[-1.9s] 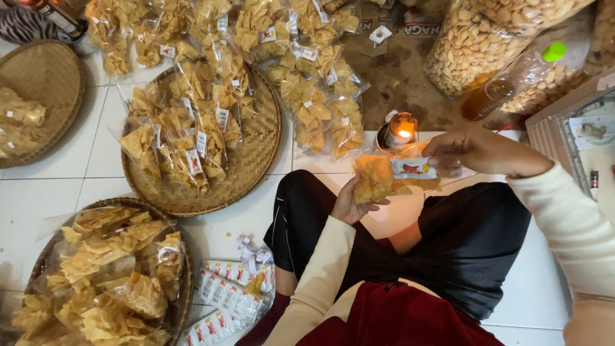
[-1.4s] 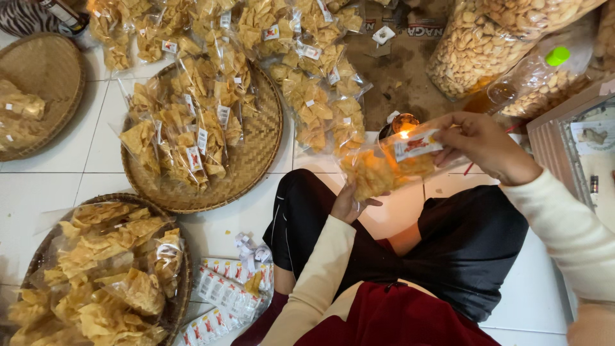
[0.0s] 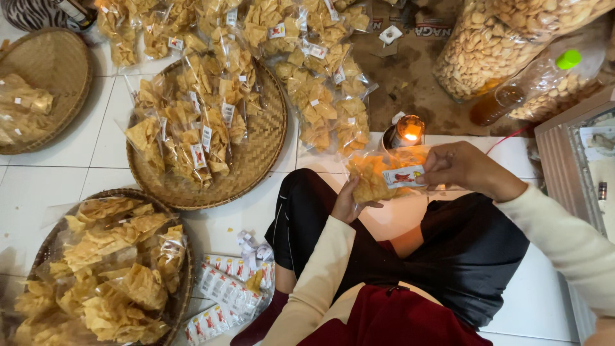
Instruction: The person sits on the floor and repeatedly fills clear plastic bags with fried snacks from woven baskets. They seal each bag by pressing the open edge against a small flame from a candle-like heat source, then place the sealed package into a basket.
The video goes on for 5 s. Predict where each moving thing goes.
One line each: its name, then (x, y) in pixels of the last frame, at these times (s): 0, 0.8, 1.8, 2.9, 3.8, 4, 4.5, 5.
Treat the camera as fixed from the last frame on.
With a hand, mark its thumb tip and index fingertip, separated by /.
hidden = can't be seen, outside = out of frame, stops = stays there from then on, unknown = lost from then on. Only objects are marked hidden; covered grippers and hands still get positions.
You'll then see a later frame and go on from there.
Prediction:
clear plastic bag of fried chips with label: (386, 174) (394, 172) (385, 180) (395, 195) (408, 230) (410, 233) (410, 243) (408, 244)
left hand: (355, 176)/(369, 167) (346, 186)/(370, 176) (381, 205)/(370, 174) (394, 225)/(390, 178) (393, 245)/(401, 211) (378, 252)/(398, 217) (396, 249)/(404, 219) (393, 241)/(400, 221)
right hand: (425, 181)/(426, 177) (501, 181)/(523, 165) (378, 218)/(386, 178) (389, 215)/(392, 180) (430, 194)/(417, 178) (436, 197)/(422, 182) (429, 230)/(423, 217) (430, 235)/(419, 216)

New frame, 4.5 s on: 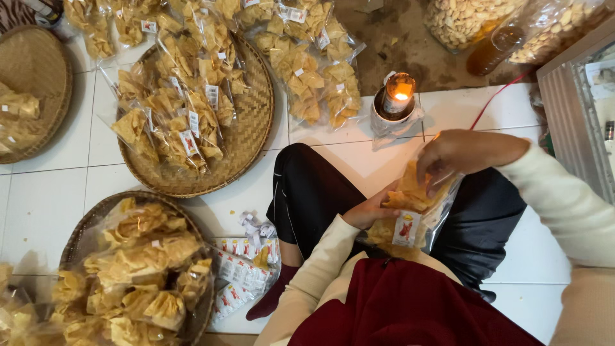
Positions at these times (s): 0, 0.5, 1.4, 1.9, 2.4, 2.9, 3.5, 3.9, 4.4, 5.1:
left hand: (398, 215)/(405, 182) (394, 207)/(402, 184) (411, 210)/(400, 173) (412, 203)/(406, 177) (409, 209)/(399, 177) (374, 227)/(403, 176) (398, 217)/(405, 193) (408, 216)/(413, 187) stops
right hand: (429, 197)/(422, 183) (431, 201)/(419, 182) (433, 185)/(432, 170) (429, 198)/(426, 188) (429, 203)/(428, 195) (442, 195)/(437, 187) (448, 193)/(441, 186) (447, 187)/(446, 178) (428, 173)/(429, 167) (420, 162)/(421, 151)

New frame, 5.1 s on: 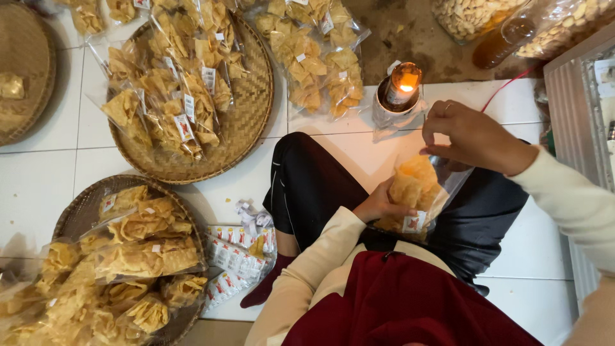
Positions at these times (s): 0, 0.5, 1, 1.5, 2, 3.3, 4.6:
clear plastic bag of fried chips with label: (415, 195) (416, 192) (411, 198) (407, 202) (403, 197) (402, 199) (401, 177)
left hand: (410, 213)/(414, 181) (400, 197)/(407, 170) (406, 188)/(413, 175) (397, 173)/(402, 169) (385, 166)/(399, 162) (373, 172)/(381, 173) (395, 132)/(396, 131)
right hand: (427, 156)/(428, 144) (442, 153)/(447, 146) (450, 185)/(449, 179) (444, 175)/(434, 169) (425, 153)/(423, 133) (440, 166)/(433, 166) (409, 132)/(407, 130)

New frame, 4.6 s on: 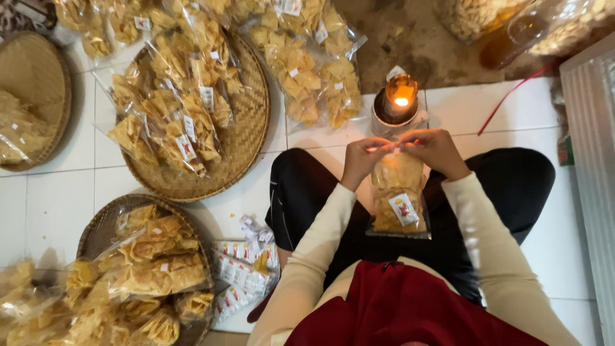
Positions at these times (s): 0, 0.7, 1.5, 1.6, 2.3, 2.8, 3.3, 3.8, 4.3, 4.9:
clear plastic bag of fried chips with label: (398, 192) (395, 164) (394, 146) (394, 145) (394, 145) (391, 145) (389, 145) (387, 145) (384, 146) (381, 148)
left hand: (390, 146)/(391, 145) (390, 122)/(390, 122) (389, 122)/(383, 118) (388, 122)/(383, 118) (384, 123)/(383, 119) (381, 123)/(380, 120) (378, 124)/(376, 123) (373, 126)/(371, 125) (369, 128)/(368, 126) (365, 131)/(364, 129)
right hand: (403, 146)/(401, 144) (404, 123)/(405, 121) (405, 120)/(406, 119) (406, 121)/(407, 118) (405, 118)/(406, 119) (403, 118)/(405, 118) (402, 120)/(403, 119) (402, 119)/(401, 119) (400, 120)/(399, 120) (397, 121)/(397, 122)

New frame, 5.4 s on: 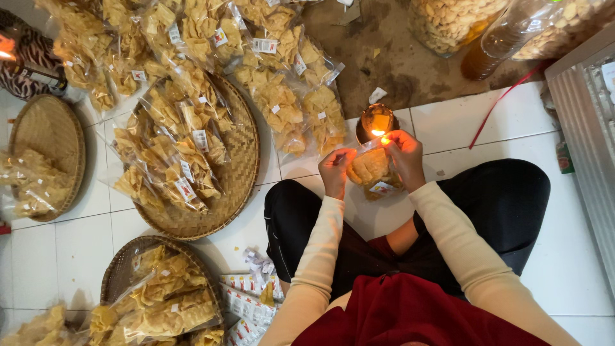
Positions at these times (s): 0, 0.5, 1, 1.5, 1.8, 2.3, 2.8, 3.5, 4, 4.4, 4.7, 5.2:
clear plastic bag of fried chips with label: (371, 169) (369, 170) (368, 170) (373, 167) (374, 165) (381, 168) (385, 168) (388, 158) (388, 156) (391, 156) (393, 155) (396, 155)
left hand: (353, 153)/(351, 151) (350, 154)/(348, 152) (347, 155)/(346, 152) (356, 149)/(354, 148) (357, 148)/(356, 146) (365, 154)/(364, 151) (366, 157)/(366, 154) (365, 144)/(361, 142) (366, 143)/(362, 142) stops
right hand: (387, 142)/(385, 141) (386, 143)/(383, 142) (383, 143)/(382, 143) (386, 142)/(393, 138) (382, 142)/(395, 136) (395, 144)/(399, 133) (419, 147)/(422, 142) (404, 131)/(401, 133) (405, 128)/(402, 132) (408, 127)/(405, 130) (410, 127)/(407, 130) (414, 125)/(410, 129)

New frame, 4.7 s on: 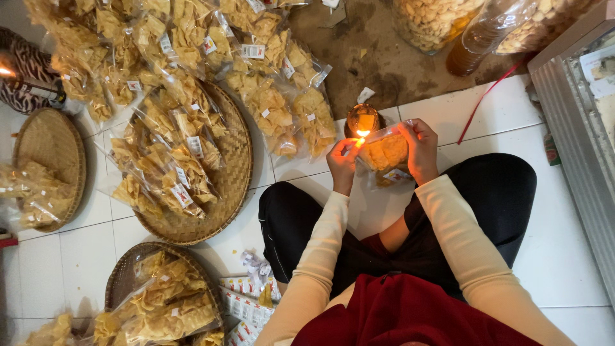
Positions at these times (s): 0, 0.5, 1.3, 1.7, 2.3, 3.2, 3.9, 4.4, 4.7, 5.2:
clear plastic bag of fried chips with label: (386, 155) (389, 154) (391, 153) (393, 154) (395, 154) (400, 158) (405, 177) (362, 223) (331, 176) hidden
left hand: (359, 143)/(359, 142) (360, 143)/(360, 142) (361, 142)/(359, 142) (362, 142)/(359, 142) (360, 143)/(361, 142) (370, 146)/(369, 145) (376, 170)/(374, 169) (308, 171)/(325, 188) (313, 169)/(309, 161) (295, 168)/(308, 167)
right hand: (402, 125)/(399, 129) (405, 123)/(402, 127) (412, 123)/(410, 127) (418, 123)/(416, 126) (426, 128)/(423, 132) (429, 130)/(441, 122) (433, 164)/(437, 159) (382, 219)/(383, 212) (324, 131)/(327, 134) (268, 169)/(254, 145)

